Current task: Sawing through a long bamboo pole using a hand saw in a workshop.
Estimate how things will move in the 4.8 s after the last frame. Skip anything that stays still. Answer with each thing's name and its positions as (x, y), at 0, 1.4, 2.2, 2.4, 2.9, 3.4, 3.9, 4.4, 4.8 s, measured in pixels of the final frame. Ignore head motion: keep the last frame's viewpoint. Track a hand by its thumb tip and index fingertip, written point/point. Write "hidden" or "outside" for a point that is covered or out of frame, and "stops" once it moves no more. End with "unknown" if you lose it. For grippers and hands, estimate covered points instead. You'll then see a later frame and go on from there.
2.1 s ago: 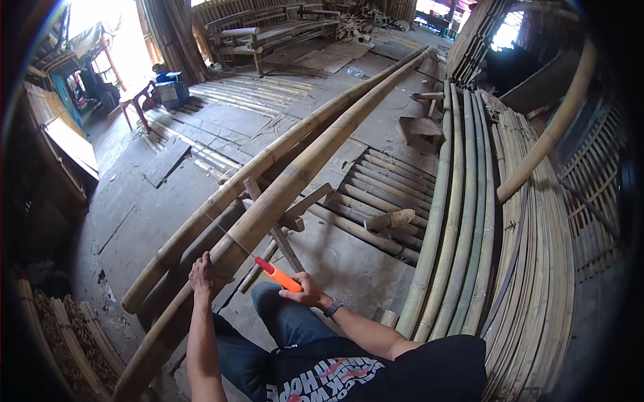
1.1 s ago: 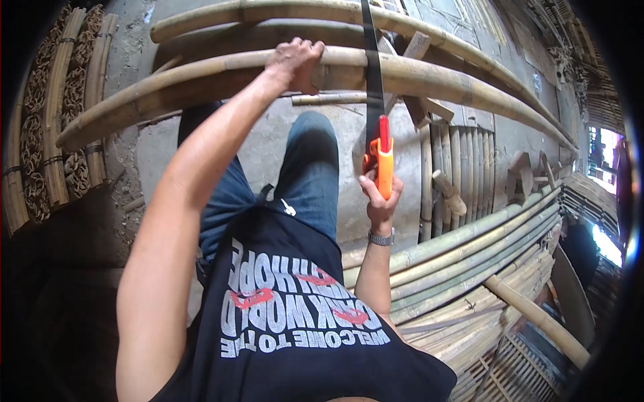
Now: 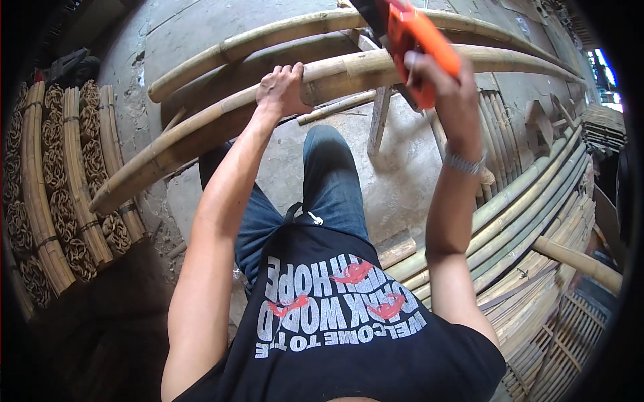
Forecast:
hand saw with orange handle: (394, 22) (383, 124) (407, 88) (477, 37) (391, 112) (379, 127) (383, 127) (399, 116) (388, 120)
long thick bamboo pole: (372, 66) (384, 68) (359, 73) (380, 67) (395, 65) (386, 67) (379, 67) (387, 67) (386, 68)
right hand: (413, 54)/(410, 50) (393, 170)/(390, 165) (448, 102)/(438, 104) outside (395, 159)/(394, 161) (386, 181)/(381, 173) (395, 173)/(394, 175) (420, 163)/(422, 168) (398, 173)/(398, 178)

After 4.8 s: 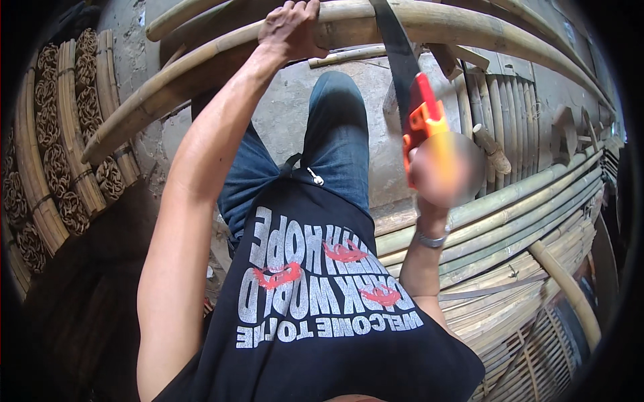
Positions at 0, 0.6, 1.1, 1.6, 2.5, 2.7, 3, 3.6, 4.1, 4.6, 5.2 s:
hand saw with orange handle: (415, 82) (522, 32) (413, 88) (404, 110) (419, 43) (454, 23) (519, 4) (444, 67) (429, 77) (410, 95) (415, 116)
long thick bamboo pole: (418, 22) (411, 17) (425, 26) (417, 26) (380, 19) (390, 24) (417, 20) (403, 20) (433, 36) stops
left hand: (322, 47)/(312, 9) (323, 47)/(316, 1) (321, 44)/outside (322, 43)/outside (317, 45)/(309, 3) (321, 41)/outside (319, 48)/(313, 3) (322, 47)/(314, 0) (403, 68)/(402, 65) (353, 18)/(362, 22) (415, 89)/(409, 44)
right hand: (416, 148)/(415, 153) outside (410, 141)/(405, 146) (399, 167)/(398, 159) (437, 65)/(442, 89) outside/(465, 4) (563, 52)/(547, 62) (478, 156)/(470, 167) (466, 172)/(458, 183) (454, 193)/(448, 200) (424, 191)/(420, 198)

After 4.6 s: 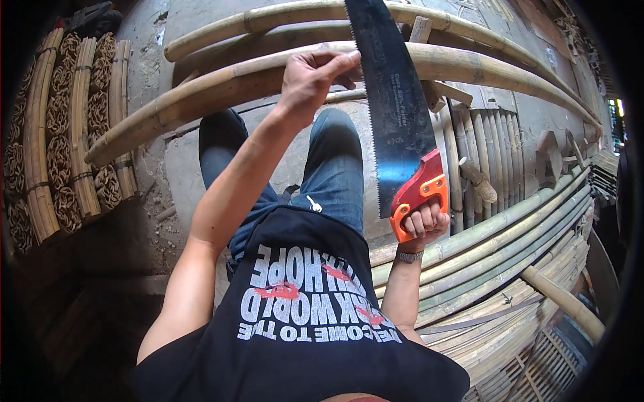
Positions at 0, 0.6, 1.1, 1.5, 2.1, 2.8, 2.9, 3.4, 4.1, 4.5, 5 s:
hand saw with orange handle: (399, 126) (403, 143) (410, 134) (401, 134) (420, 96) (387, 92) (385, 96) (383, 90) (384, 125) (385, 92) (387, 91)
long thick bamboo pole: (418, 61) (418, 61) (418, 61) (418, 61) (418, 61) (432, 56) (427, 57) (409, 57) (408, 64) (407, 68) (397, 65)
left hand: (354, 55)/(360, 59) (401, 112)/(398, 77) (411, 114)/(404, 69) (406, 113)/(400, 72) (344, 60)/(335, 31) (344, 81)/(339, 37) (341, 84)/(338, 37) (339, 80)/(333, 39) (332, 81)/(327, 41) (337, 80)/(326, 44) (341, 77)/(331, 43)
right hand: (441, 211)/(436, 220) (413, 211)/(410, 218) (405, 211)/(400, 218) (404, 211)/(396, 218) (414, 170)/(414, 174) (381, 158)/(385, 161) (381, 162)/(385, 165) (375, 149)/(381, 155) (374, 192)/(378, 192) (373, 147)/(376, 144) (376, 147)/(378, 142)

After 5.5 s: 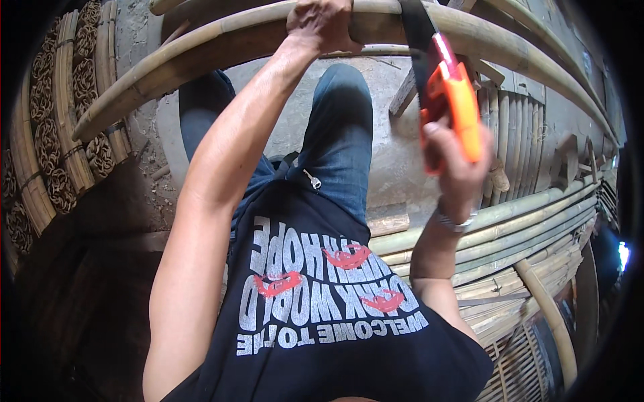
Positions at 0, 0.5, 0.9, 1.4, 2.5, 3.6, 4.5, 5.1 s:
hand saw with orange handle: (435, 60) (474, 42) (502, 31) (430, 57) (424, 55) outside (423, 56) (393, 147)
long thick bamboo pole: (448, 25) (494, 35) (471, 20) (475, 37) (508, 56) (543, 73) (506, 51) (522, 65)

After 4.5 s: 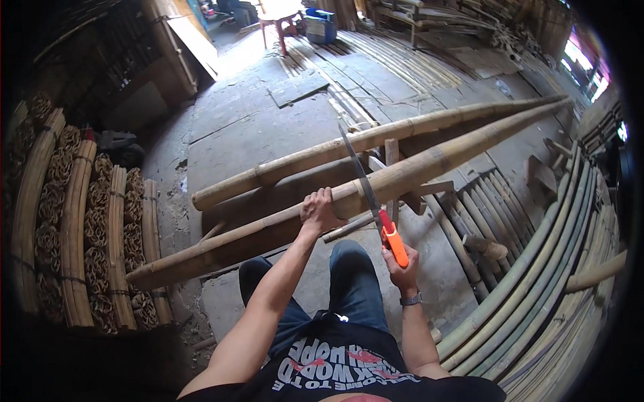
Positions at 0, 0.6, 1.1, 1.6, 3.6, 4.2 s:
hand saw with orange handle: (376, 209) (390, 274) (389, 229) (381, 234) (367, 206) (360, 192)
long thick bamboo pole: (394, 179) (392, 177) (390, 178) (379, 184) (391, 178) (395, 175)
right hand: (386, 247)/(386, 246) (397, 320)/(401, 323) (400, 265)/(401, 264) (387, 278)/(389, 280) (380, 249)/(380, 248) (371, 230)/(375, 234)

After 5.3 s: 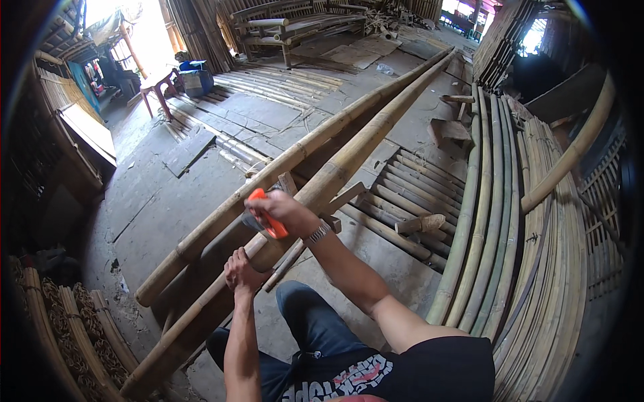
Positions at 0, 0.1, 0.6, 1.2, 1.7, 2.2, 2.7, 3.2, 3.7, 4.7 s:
hand saw with orange handle: (260, 214) (260, 210) (332, 177) (371, 278) stops
long thick bamboo pole: (314, 194) (317, 191) (307, 204) (308, 198) (301, 203) (302, 209) (308, 211) (302, 222) (294, 218) (291, 218)
thin bamboo strip: (167, 324) (167, 324) (167, 324) hidden hidden hidden hidden (183, 295) (179, 303) (183, 299)
left hand: (269, 268)/(244, 246) (271, 267)/(246, 244) (270, 267)/(245, 245) (256, 258)/(237, 244) (201, 295)/(187, 286) (200, 289)/(186, 290) (204, 289)/(211, 295) (197, 286)/(189, 294) (197, 283)/(189, 293) (199, 279)/(187, 296)
right hand: (248, 199)/(257, 208) (246, 178)/(252, 188) (339, 240)/(343, 238) (375, 314)/(379, 308) (323, 289)/(327, 281) (264, 260)/(258, 257) (281, 270)/(266, 273) (269, 260)/(249, 253) (276, 260)/(255, 259) (270, 253)/(264, 252)

